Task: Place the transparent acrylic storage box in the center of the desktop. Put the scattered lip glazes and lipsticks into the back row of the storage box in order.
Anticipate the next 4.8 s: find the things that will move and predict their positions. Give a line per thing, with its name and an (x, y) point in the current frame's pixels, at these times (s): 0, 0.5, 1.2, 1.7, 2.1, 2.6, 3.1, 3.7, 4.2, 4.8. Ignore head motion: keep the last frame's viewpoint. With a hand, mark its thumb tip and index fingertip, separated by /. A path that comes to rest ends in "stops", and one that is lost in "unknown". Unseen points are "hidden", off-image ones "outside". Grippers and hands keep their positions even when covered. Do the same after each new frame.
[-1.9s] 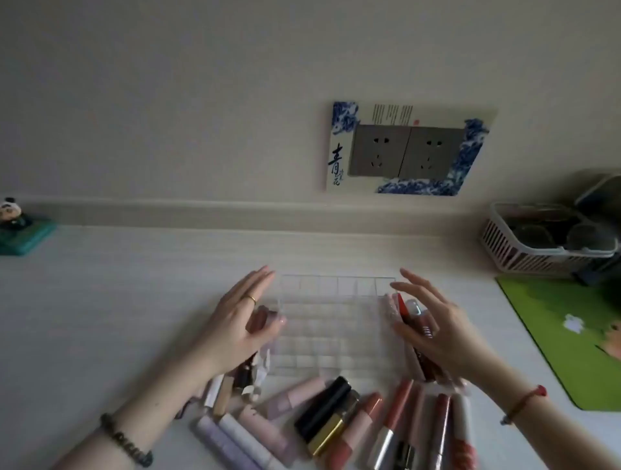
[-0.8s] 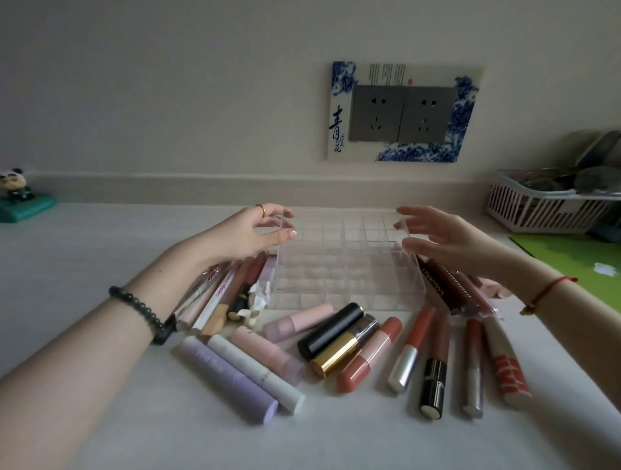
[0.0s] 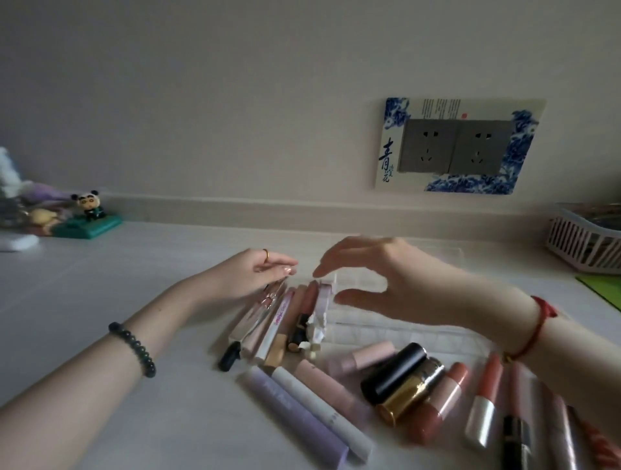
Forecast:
peach-orange lip glaze tube: (287, 328) (274, 354) (310, 245) (446, 188) (472, 202) (460, 233) (466, 235) stops
red Colorkey lip glaze tube: (494, 326) (494, 326) (494, 326) (494, 326) (494, 326) (494, 326) (494, 326) (494, 326) (494, 326) (542, 216)
left hand: (288, 271)/(302, 263) (291, 277)/(304, 281) (291, 205)/(314, 215) (437, 207)/(442, 195) (473, 212)/(471, 206) (464, 234)/(460, 232) (466, 242)/(463, 237) (449, 236)/(445, 222) (417, 228)/(419, 217) (453, 225)/(448, 210)
right hand: (329, 296)/(307, 274) (274, 340)/(262, 345) (319, 226)/(313, 216) (453, 160)/(451, 150) (475, 186)/(472, 167) (458, 221)/(453, 201) (464, 236)/(456, 215) (475, 252)/(470, 248) (450, 275)/(471, 286) (548, 161)/(533, 169)

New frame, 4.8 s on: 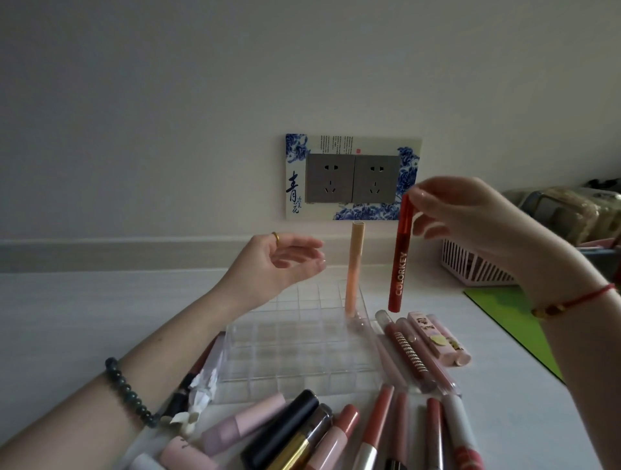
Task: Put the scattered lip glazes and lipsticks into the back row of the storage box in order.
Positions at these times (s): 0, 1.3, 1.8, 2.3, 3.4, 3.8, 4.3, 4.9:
red Colorkey lip glaze tube: (402, 252) (329, 265) (329, 270) stops
pink lip glaze with gold bear charm: (382, 354) (382, 354) (382, 354) (382, 354) (390, 334) (393, 327) (412, 300) (315, 226)
left hand: (329, 264)/(330, 247) (339, 279)/(336, 272) (338, 283)/(335, 275) (333, 275)/(328, 257) (424, 372)/(417, 337) (422, 373)/(412, 338) (419, 337)/(403, 317) (327, 256)/(326, 247)
right hand: (405, 199)/(396, 206) (324, 230)/(320, 219) (325, 239)/(322, 228) (342, 220)/(338, 196) (372, 310)/(358, 309) (375, 291)/(371, 289) (412, 260)/(396, 242) (317, 186)/(308, 158)

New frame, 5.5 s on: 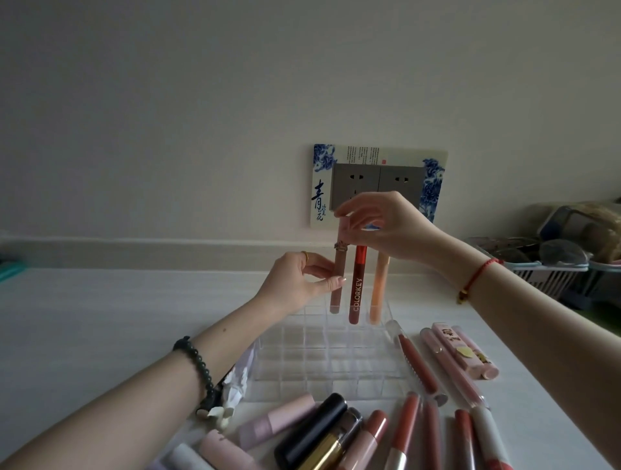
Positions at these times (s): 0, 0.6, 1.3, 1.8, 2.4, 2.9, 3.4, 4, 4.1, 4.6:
pink lip glaze with gold bear charm: (340, 265) (337, 277) (337, 279) (326, 282) stops
clear and silver ornate lip glaze: (172, 373) (172, 373) (172, 373) (172, 373) (172, 373) (169, 368) (226, 274) (311, 246) (313, 254) (314, 279)
left hand: (347, 278)/(344, 274) (345, 289)/(343, 283) (345, 289)/(340, 280) (282, 261)/(282, 243) (173, 324)/(180, 313) (163, 341)/(171, 328) (234, 293)/(233, 279) (324, 262)/(312, 249) (327, 267)/(315, 252) (325, 287)/(319, 280)
right hand: (338, 233)/(330, 216) (335, 250)/(327, 231) (334, 253)/(324, 230) (328, 223)/(317, 193) (196, 342)/(174, 320) (203, 337)/(185, 336) (242, 251)/(226, 240) (317, 212)/(300, 199) (318, 218)/(300, 207) (313, 248)/(299, 240)

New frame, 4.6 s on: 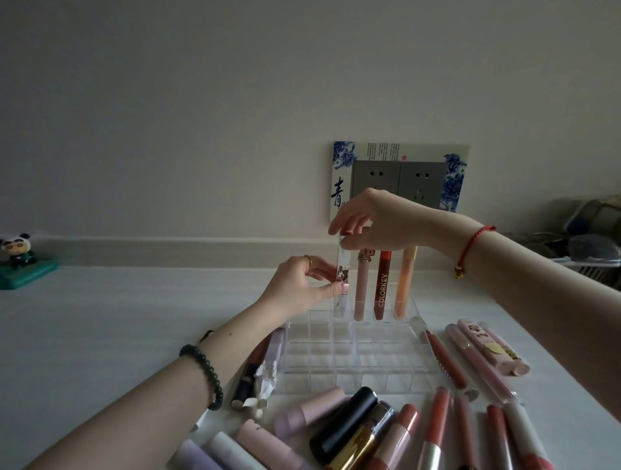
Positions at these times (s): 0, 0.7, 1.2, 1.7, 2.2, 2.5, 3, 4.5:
clear and silver ornate lip glaze: (343, 274) (339, 278) (322, 282) stops
lilac lip glaze with white angel cap: (268, 371) (268, 371) (268, 371) (268, 371) (260, 372) (257, 320) (298, 236) (320, 279)
left hand: (351, 283)/(344, 276) (347, 284)/(340, 271) (263, 273)/(267, 261) (254, 314)/(267, 305) (265, 311)/(280, 318) (254, 256)/(278, 285) (301, 271)/(307, 258) (332, 288)/(327, 278)
right hand: (339, 244)/(324, 236) (335, 246)/(320, 237) (286, 256)/(267, 240) (256, 400)/(229, 384) (239, 387)/(228, 372) (269, 286)/(260, 280) (301, 204)/(285, 187) (309, 256)/(300, 232)

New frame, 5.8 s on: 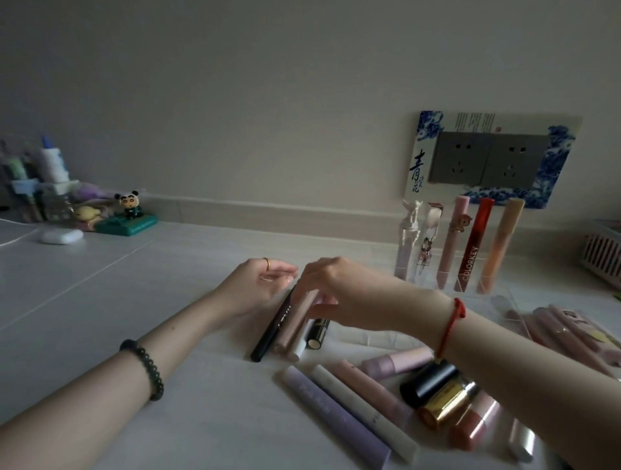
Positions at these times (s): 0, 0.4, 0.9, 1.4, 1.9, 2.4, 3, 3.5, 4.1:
slim pale pink lip glaze tube: (296, 320) (285, 332) (323, 249) (399, 222) (525, 233) (525, 267) stops
left hand: (284, 284)/(299, 270) (285, 293)/(300, 278) (305, 258)/(316, 264) (401, 255)/(399, 241) (513, 258)/(502, 243) (520, 265)/(513, 254) (512, 270)/(507, 257) (485, 260)/(485, 253) (286, 260)/(292, 256)
right hand: (304, 308)/(286, 297) (284, 334)/(269, 327) (334, 231)/(325, 222) (397, 200)/(393, 193) (522, 211)/(522, 195) (515, 241)/(509, 226) (508, 261)/(506, 237) (555, 224)/(558, 194) (319, 303)/(295, 283)

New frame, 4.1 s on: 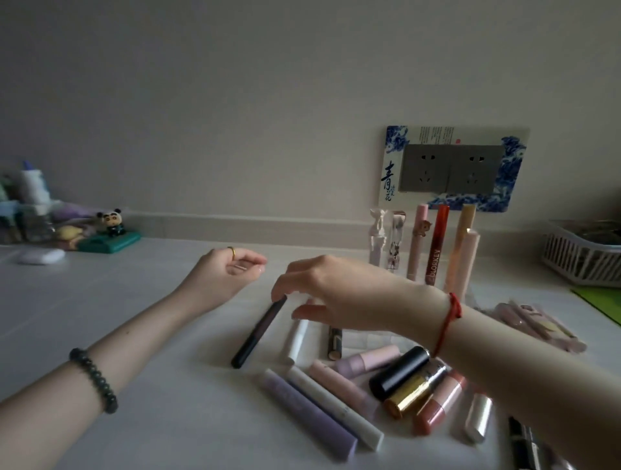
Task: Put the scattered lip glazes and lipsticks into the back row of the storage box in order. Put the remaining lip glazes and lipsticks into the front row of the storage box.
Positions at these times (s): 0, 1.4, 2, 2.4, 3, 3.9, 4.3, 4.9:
slim black Colorkey lip glaze tube: (259, 331) (321, 220) (363, 195) (358, 214) (355, 240) stops
left hand: (263, 269)/(268, 266) (319, 231)/(325, 239) (368, 222)/(364, 213) (363, 237)/(361, 227) (360, 259)/(359, 251) (352, 256)/(351, 237) (377, 277)/(382, 252) outside/(564, 451)
right hand: (290, 308)/(268, 290) (316, 208)/(316, 197) (364, 170)/(357, 141) (354, 186)/(348, 168) (350, 211)/(345, 197) (359, 208)/(349, 188) (424, 235)/(399, 208) (521, 376)/(494, 352)

